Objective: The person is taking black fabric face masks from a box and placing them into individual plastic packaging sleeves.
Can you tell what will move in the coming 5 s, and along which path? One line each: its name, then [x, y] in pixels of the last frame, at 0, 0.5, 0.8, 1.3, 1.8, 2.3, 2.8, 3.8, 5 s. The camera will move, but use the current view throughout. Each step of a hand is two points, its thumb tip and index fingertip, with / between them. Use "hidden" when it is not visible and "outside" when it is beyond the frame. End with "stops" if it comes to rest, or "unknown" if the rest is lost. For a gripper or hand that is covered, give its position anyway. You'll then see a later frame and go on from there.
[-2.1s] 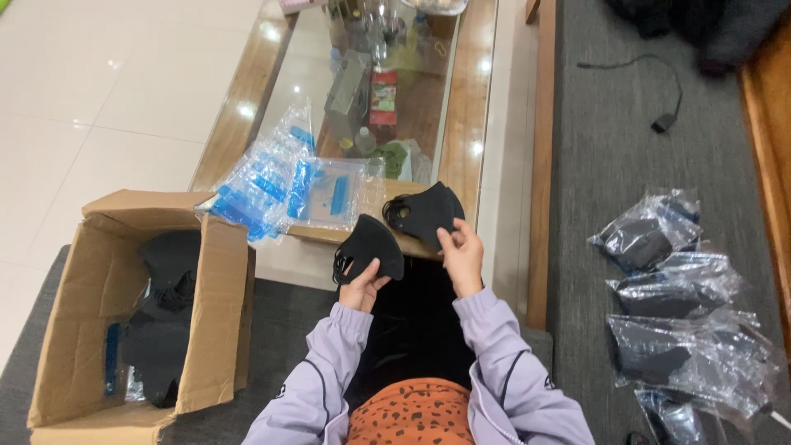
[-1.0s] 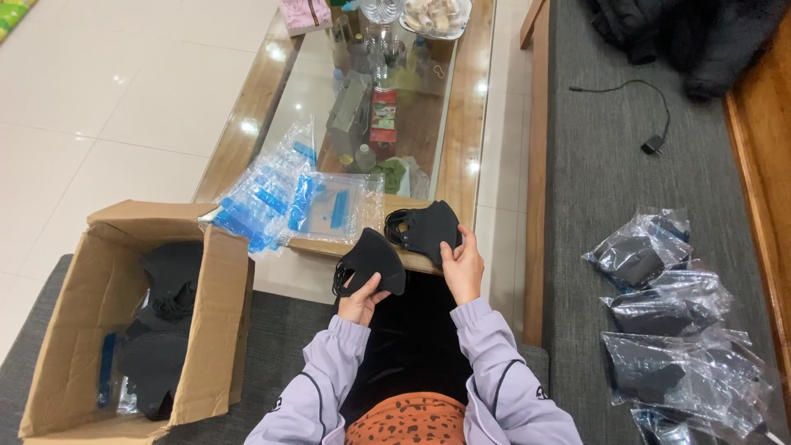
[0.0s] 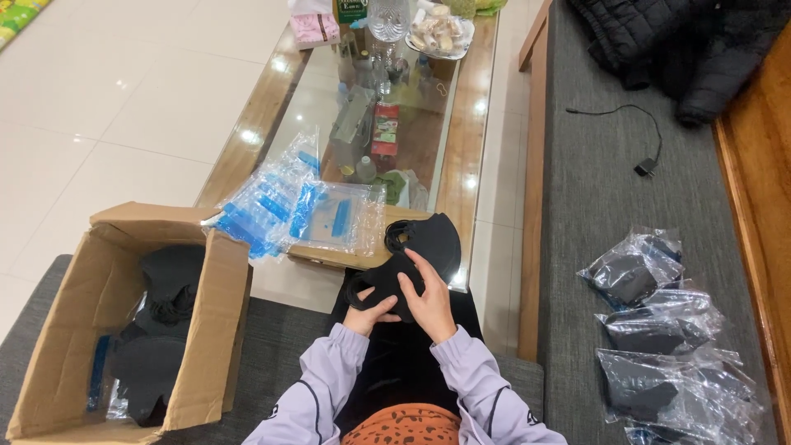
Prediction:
bunch of black face masks: [383, 283] [384, 284] [382, 285] [374, 271] [373, 272] [372, 276] [369, 270] [377, 273] [390, 280]
black face mask: hidden hidden hidden hidden [377, 268] [379, 267] [428, 237] [426, 235] [434, 230]
left hand: [399, 298]/[394, 287] [403, 297]/[397, 290] [401, 297]/[395, 289] [386, 285]/[384, 279] [388, 287]/[379, 273] [384, 289]/[378, 276] [377, 284]/[369, 273] [384, 287]/[383, 274] [401, 295]/[400, 292]
right hand: [402, 275]/[407, 248] [406, 272]/[403, 256] [401, 274]/[405, 273] [389, 289]/[388, 280] [402, 282]/[400, 272] [408, 274]/[403, 267] [446, 254]/[459, 244] [440, 253]/[449, 238] [406, 262]/[404, 240]

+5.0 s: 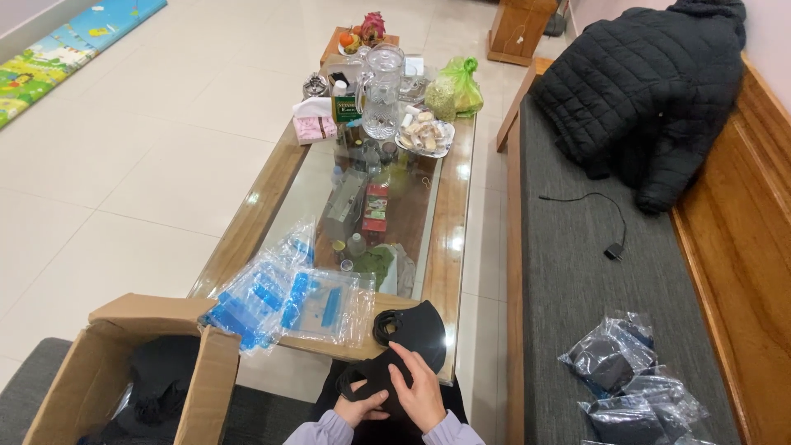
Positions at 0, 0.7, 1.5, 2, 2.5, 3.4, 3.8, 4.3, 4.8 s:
bunch of black face masks: [377, 378] [367, 368] [358, 370] [351, 369] [353, 370] [369, 370] [370, 374] [374, 382] [377, 387]
left hand: [388, 390]/[386, 386] [377, 380]/[378, 373] [366, 385]/[355, 385] [364, 384]/[352, 384] [363, 384]/[356, 382] [375, 380]/[373, 368] [376, 384]/[377, 378] [386, 394]/[366, 380] [390, 395]/[390, 381]
right hand: [392, 366]/[390, 342] [387, 379]/[386, 368] [426, 348]/[430, 342] [420, 350]/[422, 346] [436, 339]/[440, 338] [415, 347]/[421, 321] [408, 362]/[409, 337] [397, 377]/[396, 350] [400, 370]/[396, 358]

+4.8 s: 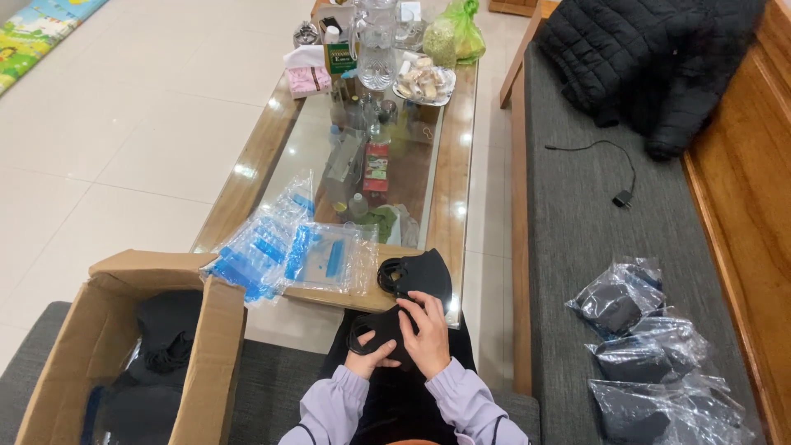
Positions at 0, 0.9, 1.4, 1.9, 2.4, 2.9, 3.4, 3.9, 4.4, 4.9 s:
bunch of black face masks: [381, 333] [376, 316] [370, 321] [366, 321] [375, 318] stops
black face mask: hidden hidden [377, 311] [421, 277] stops
left hand: [395, 342]/[394, 329] [384, 333]/[383, 320] [382, 334]/[373, 324] [374, 334]/[365, 318] [381, 338]/[376, 323] [388, 330]/[389, 316] [390, 331]/[392, 317] [392, 329]/[391, 323] [397, 332]/[393, 333] [393, 325]/[389, 325]
right hand: [403, 313]/[399, 301] [394, 335]/[393, 325] [403, 318]/[397, 313] [437, 296]/[441, 291] [432, 290]/[440, 279] [430, 292]/[439, 276] [401, 305]/[401, 282] [400, 306]/[397, 285] [397, 305]/[392, 290] [395, 310]/[400, 310]

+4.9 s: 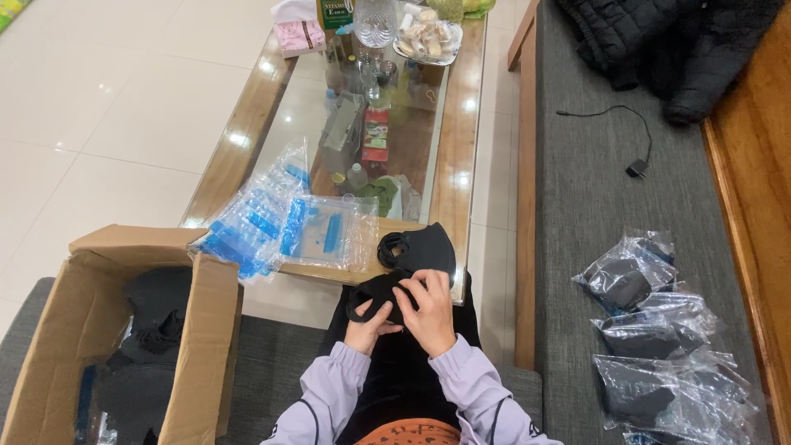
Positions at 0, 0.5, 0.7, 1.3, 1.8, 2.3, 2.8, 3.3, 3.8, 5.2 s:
black face mask: hidden [379, 280] [377, 283] [425, 252] [424, 252] [430, 251] [430, 251] [430, 251] [430, 251] hidden
left hand: [394, 301]/[390, 301] [390, 303]/[383, 293] [387, 302]/[379, 292] [377, 301]/[368, 288] [377, 299]/[370, 291] [398, 310]/[390, 297] [403, 312]/[395, 301] [401, 309]/[394, 299] [388, 300]/[383, 292] [377, 301]/[363, 287]
right hand: [397, 287]/[402, 288] [398, 303]/[391, 296] [404, 296]/[397, 290] [443, 272]/[455, 260] [441, 272]/[447, 258] [402, 286]/[406, 262] [406, 288]/[400, 267] [402, 288]/[402, 285] [394, 301]/[388, 294] [444, 262]/[452, 254]

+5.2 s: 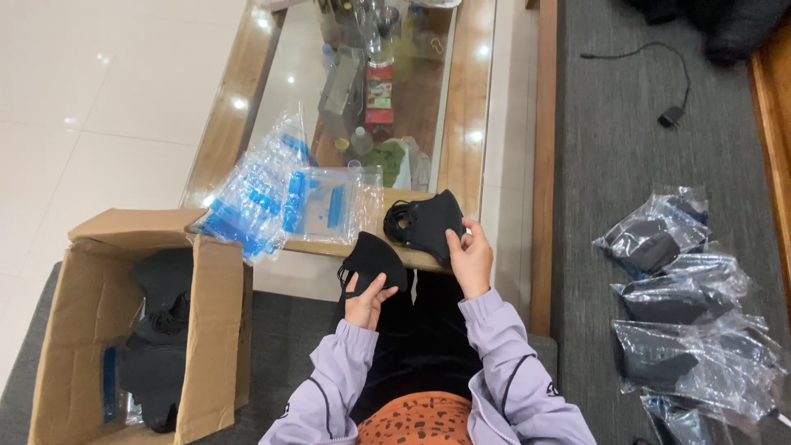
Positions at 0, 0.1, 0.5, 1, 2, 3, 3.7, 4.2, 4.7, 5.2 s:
black face mask: hidden hidden hidden hidden hidden [378, 257] [384, 257] [430, 223] stops
left hand: [384, 275]/[369, 260] [386, 276]/[374, 262] [390, 275]/[382, 261] [397, 277]/[391, 268] [400, 276]/[396, 272] [388, 275]/[386, 263] stops
right hand: [452, 232]/[460, 224] [450, 234]/[462, 223] [448, 233]/[463, 217] [405, 267]/[401, 242] [401, 267]/[400, 261] [402, 277]/[394, 267] [417, 257]/[411, 252] [453, 237]/[460, 226] [452, 237]/[454, 223] [441, 248]/[434, 238]

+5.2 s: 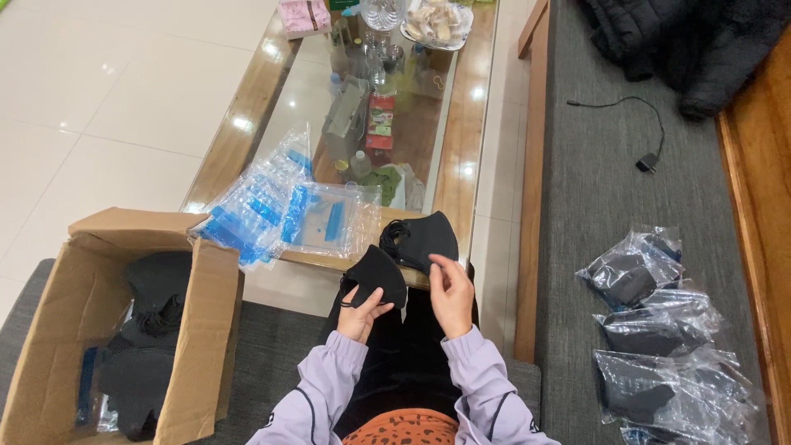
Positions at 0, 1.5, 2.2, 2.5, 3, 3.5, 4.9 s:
bunch of black face masks: [377, 277] [386, 264] hidden hidden hidden hidden hidden
stack of black face masks: [423, 245] [423, 245] [423, 245] [423, 245] [419, 252] [424, 261] [424, 262]
left hand: [382, 289]/[378, 279] [388, 294]/[385, 284] [387, 294]/[387, 281] [386, 293]/[387, 281] [393, 292]/[395, 281] [410, 271]/[412, 230] [418, 272]/[424, 248]
right hand: [435, 267]/[429, 257] [408, 268]/[407, 257] [440, 257]/[457, 239] [437, 256]/[464, 236] [422, 265]/[441, 251] [422, 273]/[435, 246] [431, 274]/[437, 242]

